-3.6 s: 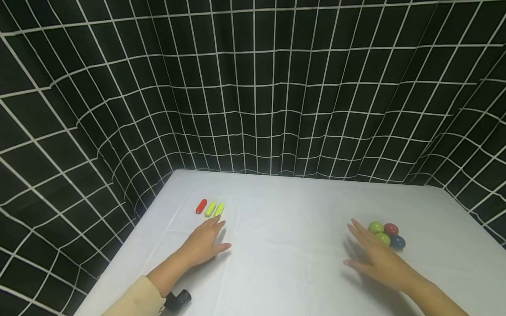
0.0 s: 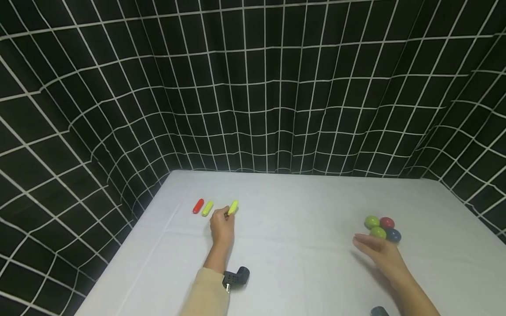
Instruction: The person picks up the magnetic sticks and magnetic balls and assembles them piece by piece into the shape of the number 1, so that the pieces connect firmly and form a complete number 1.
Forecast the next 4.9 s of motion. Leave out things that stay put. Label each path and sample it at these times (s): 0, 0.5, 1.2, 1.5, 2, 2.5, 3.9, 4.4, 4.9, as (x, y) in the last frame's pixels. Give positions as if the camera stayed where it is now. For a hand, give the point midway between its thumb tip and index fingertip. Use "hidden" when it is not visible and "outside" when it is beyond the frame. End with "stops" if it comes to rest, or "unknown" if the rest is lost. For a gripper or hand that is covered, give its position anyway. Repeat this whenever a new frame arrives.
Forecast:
yellow-green magnetic stick: (233, 208) (245, 208) (267, 213) (273, 216) (282, 223) stops
green magnetic ball: (378, 233) (378, 233) (378, 233) (378, 233) (378, 233) (378, 233) (375, 234) (372, 235) (365, 235)
left hand: (236, 211) (250, 211) (276, 219) (281, 222) (289, 229) stops
right hand: (361, 238) (361, 238) (360, 240) (360, 241) (368, 235) (392, 236) (384, 235) (381, 235) (373, 236)

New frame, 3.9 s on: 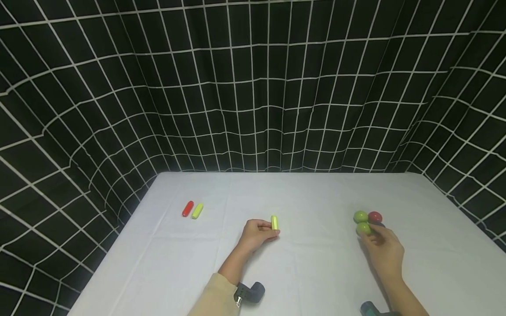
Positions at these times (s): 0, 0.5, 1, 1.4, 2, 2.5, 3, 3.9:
green magnetic ball: (364, 229) (361, 230) (354, 231) (353, 230) (333, 224) (309, 216) (290, 212) (279, 213)
right hand: (372, 230) (370, 230) (362, 231) (360, 229) (340, 222) (315, 215) (296, 211) (285, 212)

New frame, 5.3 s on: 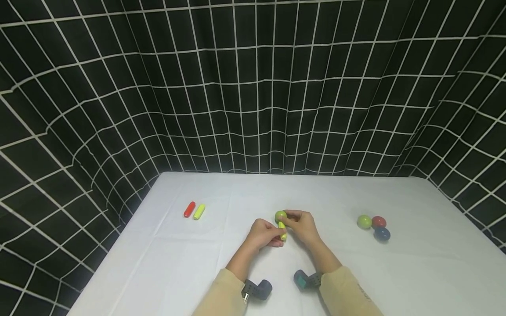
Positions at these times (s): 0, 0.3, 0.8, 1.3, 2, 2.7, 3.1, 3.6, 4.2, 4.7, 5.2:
green magnetic ball: (364, 221) (364, 221) (364, 221) (364, 221) (364, 221) (364, 221) (364, 221) (364, 221) (361, 218) (352, 215) (347, 215)
right hand: (286, 215) (286, 215) (287, 214) (288, 214) (330, 212) (362, 223) (367, 226) (369, 223) (366, 220) (360, 215) (356, 214)

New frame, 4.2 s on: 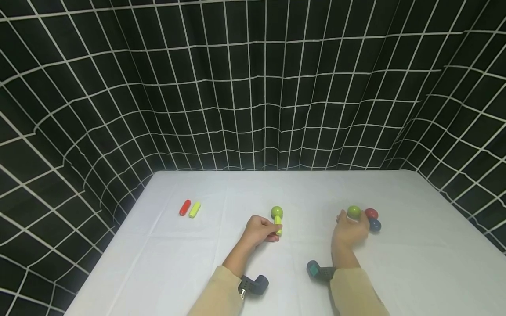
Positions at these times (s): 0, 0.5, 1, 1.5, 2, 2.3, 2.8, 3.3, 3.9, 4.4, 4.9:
green magnetic ball: (354, 212) (345, 209) (341, 209) (328, 209) (308, 217) (301, 225) (292, 236) (286, 241) (282, 241) stops
right hand: (359, 213) (353, 208) (349, 207) (335, 208) (315, 217) (307, 225) (298, 237) (292, 241) (288, 243) stops

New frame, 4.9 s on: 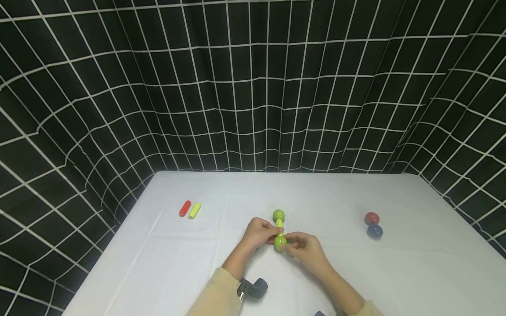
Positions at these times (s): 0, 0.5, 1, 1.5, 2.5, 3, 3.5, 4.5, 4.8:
yellow-green magnetic stick: (195, 210) (195, 210) (195, 210) (195, 210) (195, 210) (195, 210) (194, 211) (210, 216) (223, 216)
left hand: (286, 232) (285, 232) (271, 235) (251, 232) (202, 224) (197, 221) (197, 217) (212, 220) (224, 220)

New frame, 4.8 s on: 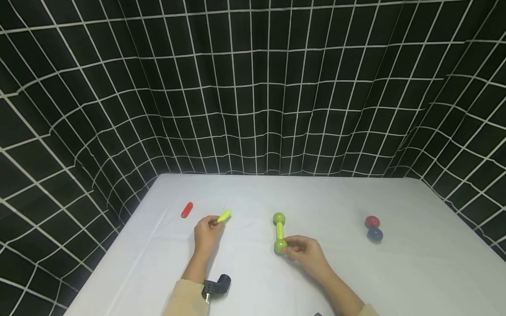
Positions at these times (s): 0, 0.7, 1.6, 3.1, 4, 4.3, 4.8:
yellow-green magnetic stick: (280, 231) (277, 223) (275, 216) stops
yellow-green magnetic stick: (224, 217) (244, 221) (261, 231) (274, 245) stops
green magnetic ball: (279, 219) (276, 212) (274, 205) stops
green magnetic ball: (281, 247) (278, 237) (276, 230) stops
left hand: (225, 221) (248, 226) (267, 237) (281, 248) stops
right hand: (287, 245) (285, 237) (283, 229) (281, 229) (281, 230) (282, 229) (303, 237)

